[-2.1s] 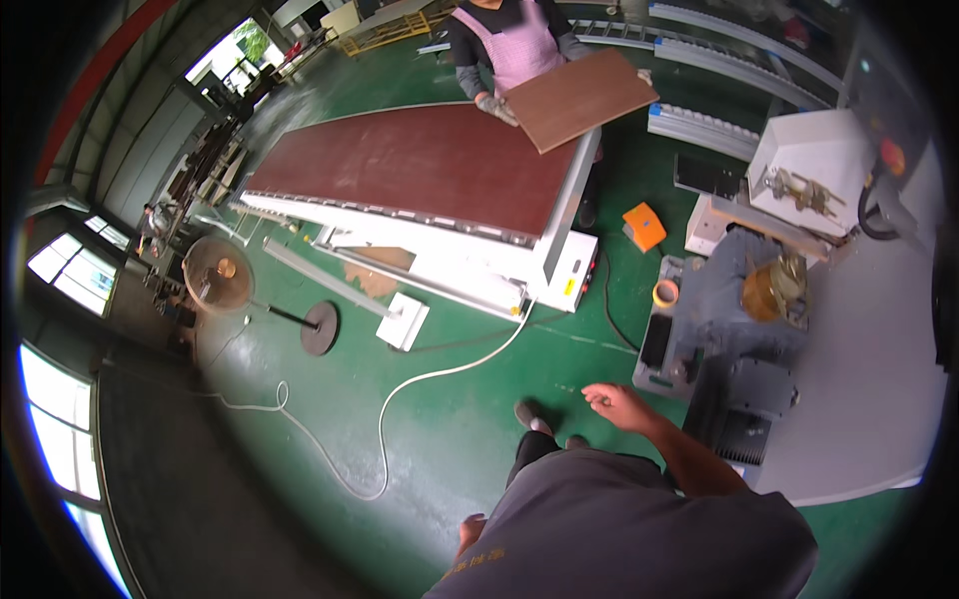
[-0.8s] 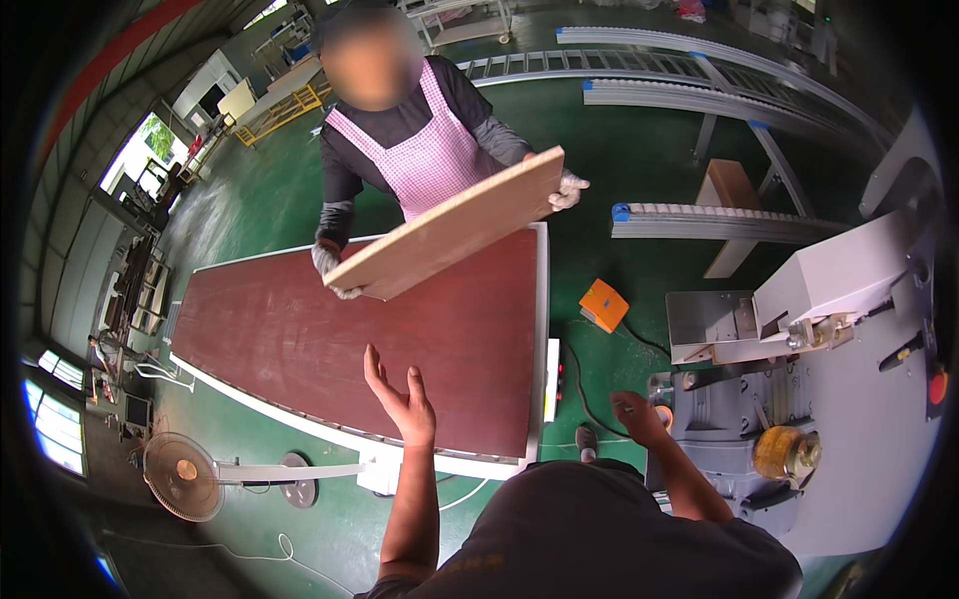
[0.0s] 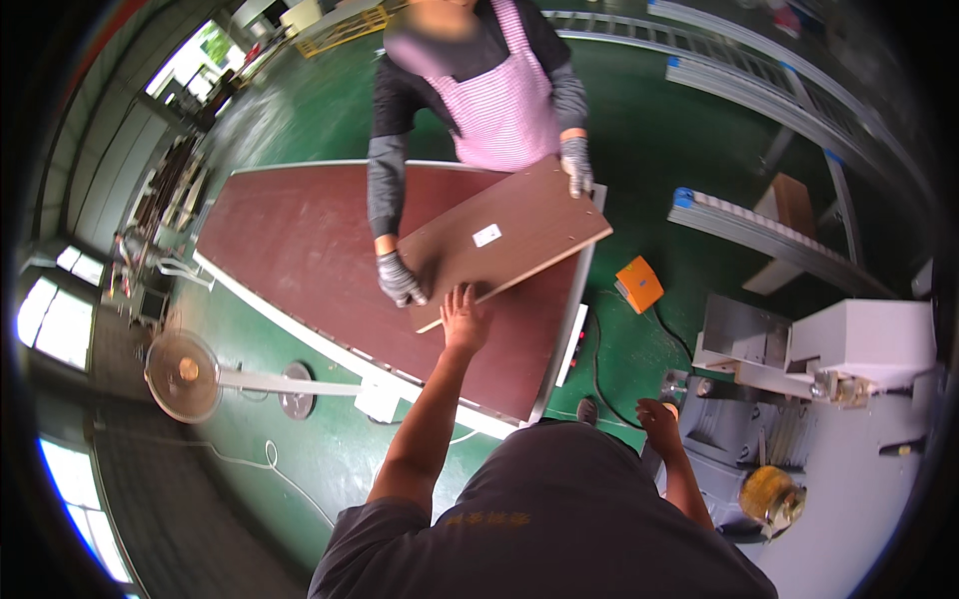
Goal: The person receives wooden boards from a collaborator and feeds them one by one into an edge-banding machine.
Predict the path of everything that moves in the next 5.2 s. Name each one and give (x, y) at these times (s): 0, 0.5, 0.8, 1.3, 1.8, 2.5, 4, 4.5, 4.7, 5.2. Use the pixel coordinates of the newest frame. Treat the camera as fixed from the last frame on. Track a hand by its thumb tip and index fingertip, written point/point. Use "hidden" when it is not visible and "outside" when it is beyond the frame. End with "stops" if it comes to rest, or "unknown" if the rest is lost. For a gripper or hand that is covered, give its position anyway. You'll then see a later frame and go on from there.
rectangular brown wooden board: (501, 240) (471, 256) (460, 283) (471, 305) (468, 307) (462, 307) (341, 285) stops
left hand: (490, 311)/(468, 285) (459, 337)/(438, 310) (458, 370)/(438, 342) (415, 386)/(410, 383) (422, 392)/(424, 404) (478, 379)/(461, 340) (450, 357)/(438, 337) unknown
right hand: (641, 414)/(641, 403) (631, 428)/(631, 418) (631, 451)/(631, 443) (646, 478)/(645, 472) (649, 477)/(649, 471) (647, 485)/(649, 478) (615, 485)/(621, 475) (609, 495)/(615, 483) stops

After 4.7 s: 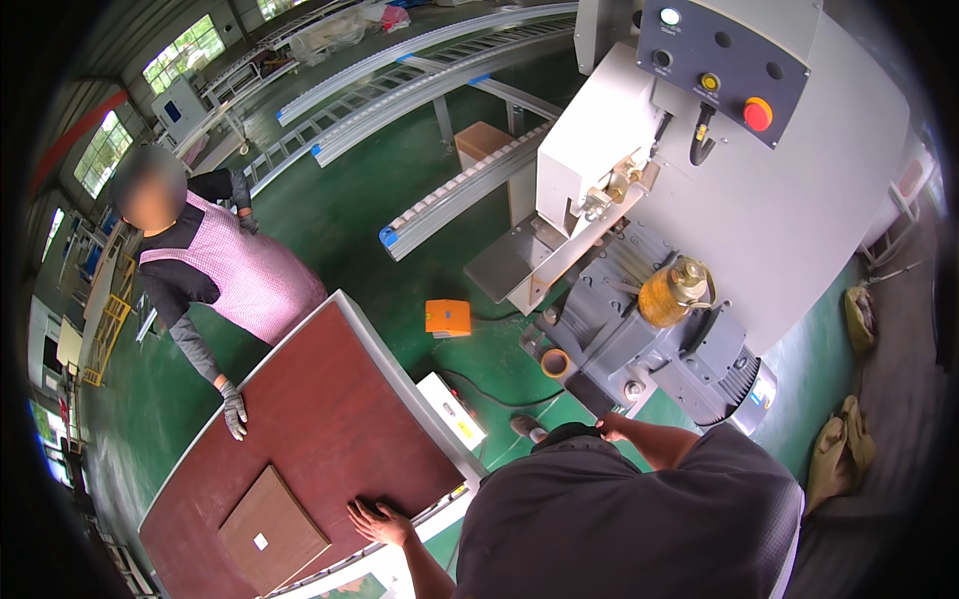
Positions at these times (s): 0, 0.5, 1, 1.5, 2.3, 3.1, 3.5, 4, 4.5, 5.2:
notched square brown wooden board: hidden hidden hidden (518, 193) (507, 207) (374, 313) (337, 434) (301, 458) (299, 453) (332, 449)
left hand: (375, 504)/(354, 501) (375, 504)/(353, 501) (381, 489)/(350, 481) (456, 301)/(437, 297) (494, 226)/(489, 228) (357, 417)/(342, 405) (346, 535)/(333, 501) (337, 561)/(318, 531) (319, 541)/(300, 511) (351, 510)/(334, 493)
right hand: (601, 442)/(596, 432) (601, 442)/(596, 435) (596, 437)/(597, 438) (595, 441)/(593, 440) (588, 429)/(583, 425) (441, 364)/(433, 350) (388, 405)/(362, 411) (359, 345)/(376, 374) (379, 450)/(383, 454) (418, 483)/(431, 486)

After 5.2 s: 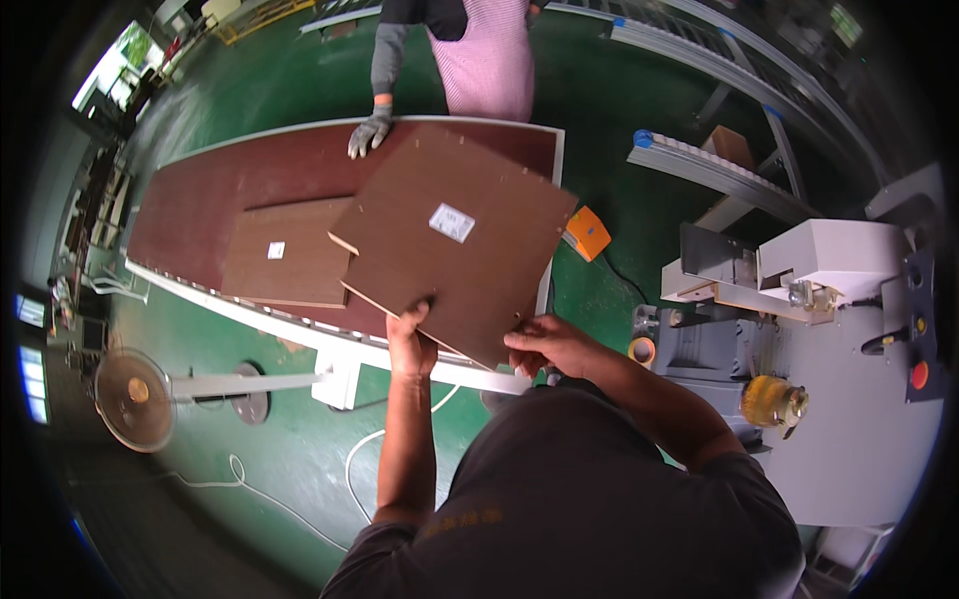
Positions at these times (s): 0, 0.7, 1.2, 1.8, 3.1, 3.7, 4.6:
notched square brown wooden board: (453, 240) (453, 257) (407, 245) (408, 212) hidden hidden hidden
left hand: (424, 305)/(417, 276) (468, 296)/(452, 283) (459, 249)/(427, 223) (488, 205)/(468, 176) (550, 89)/(551, 92) (451, 76)/(454, 77) outside
right hand: (509, 339)/(510, 350) (654, 142)/(658, 139) (641, 146)/(646, 159) (635, 153)/(639, 163) (662, 113)/(671, 106) outside (640, 4)/(659, 4)

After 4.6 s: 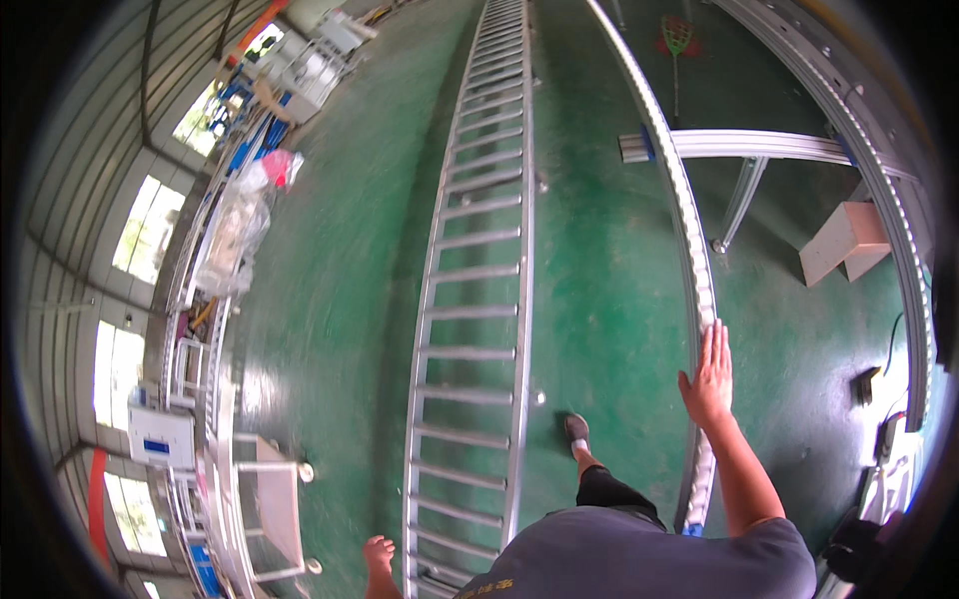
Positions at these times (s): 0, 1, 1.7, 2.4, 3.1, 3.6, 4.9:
left hand: (378, 537)/(387, 533) (488, 145)/(492, 147) (501, 126)/(501, 132) (510, 51)/(509, 55) (502, 2)/(504, 3) (510, 13)/(509, 14) outside
right hand: (686, 378)/(713, 327) (656, 106)/(671, 102) (612, 20)/(620, 29) outside outside outside outside

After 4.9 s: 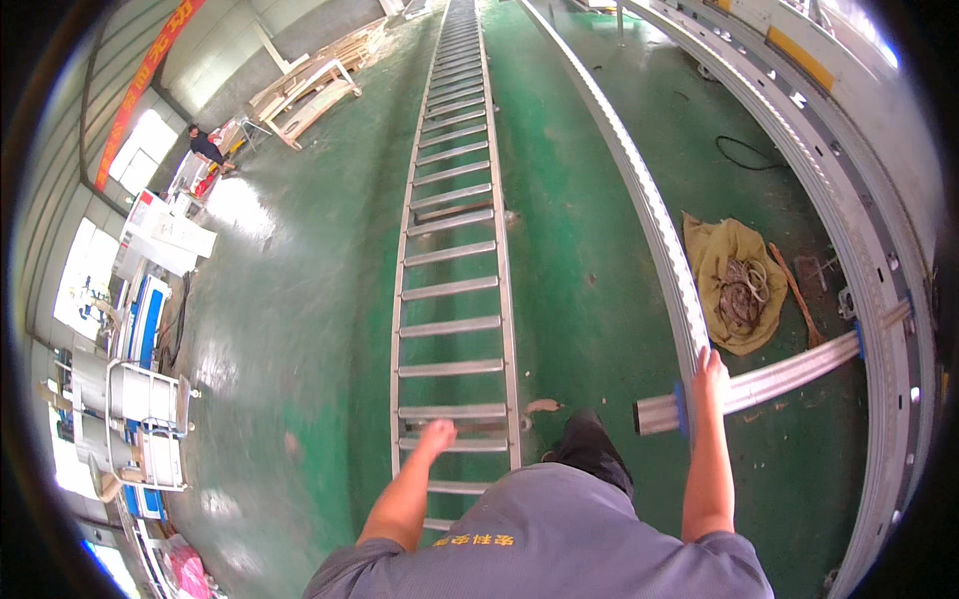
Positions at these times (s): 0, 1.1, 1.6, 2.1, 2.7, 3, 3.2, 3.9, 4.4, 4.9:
left hand: (443, 441)/(441, 442) (461, 150)/(463, 154) (470, 128)/(472, 132) (452, 67)/(452, 70) (459, 37)/(460, 39) (457, 33)/(456, 34) (472, 13)/(473, 16) (463, 7)/(463, 8) (497, 1)/(497, 2) outside
right hand: (693, 348)/(700, 355) (589, 84)/(601, 90) (538, 23)/(547, 30) (536, 21)/(544, 22) outside outside (506, 1)/(511, 1) outside (522, 16)/(522, 17) outside

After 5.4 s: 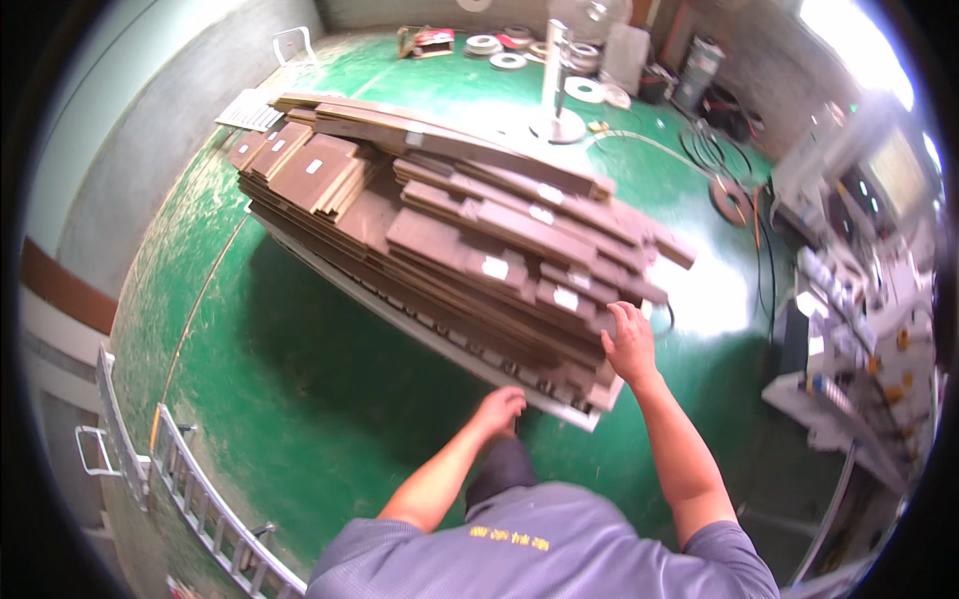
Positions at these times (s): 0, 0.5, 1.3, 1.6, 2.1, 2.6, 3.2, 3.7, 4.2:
long narrow brown wooden strip: (468, 142) (468, 131) (736, 301) (822, 423) (835, 462) (858, 431) (856, 409) stops
left hand: (521, 402)/(524, 395) (472, 418)/(470, 416) (604, 201)/(638, 191) (794, 320)/(798, 316) (842, 354)/(842, 359) (835, 393)/(831, 378) (840, 403)/(837, 377) (841, 404)/(838, 379) (845, 411)/(845, 385)
right hand: (606, 333)/(613, 307) (575, 207)/(576, 173) (774, 464)/(783, 443) (788, 513)/(810, 496) outside/(753, 595) (834, 444)/(851, 434) (835, 409)/(847, 394) (837, 410)/(849, 394) (841, 419)/(853, 401)

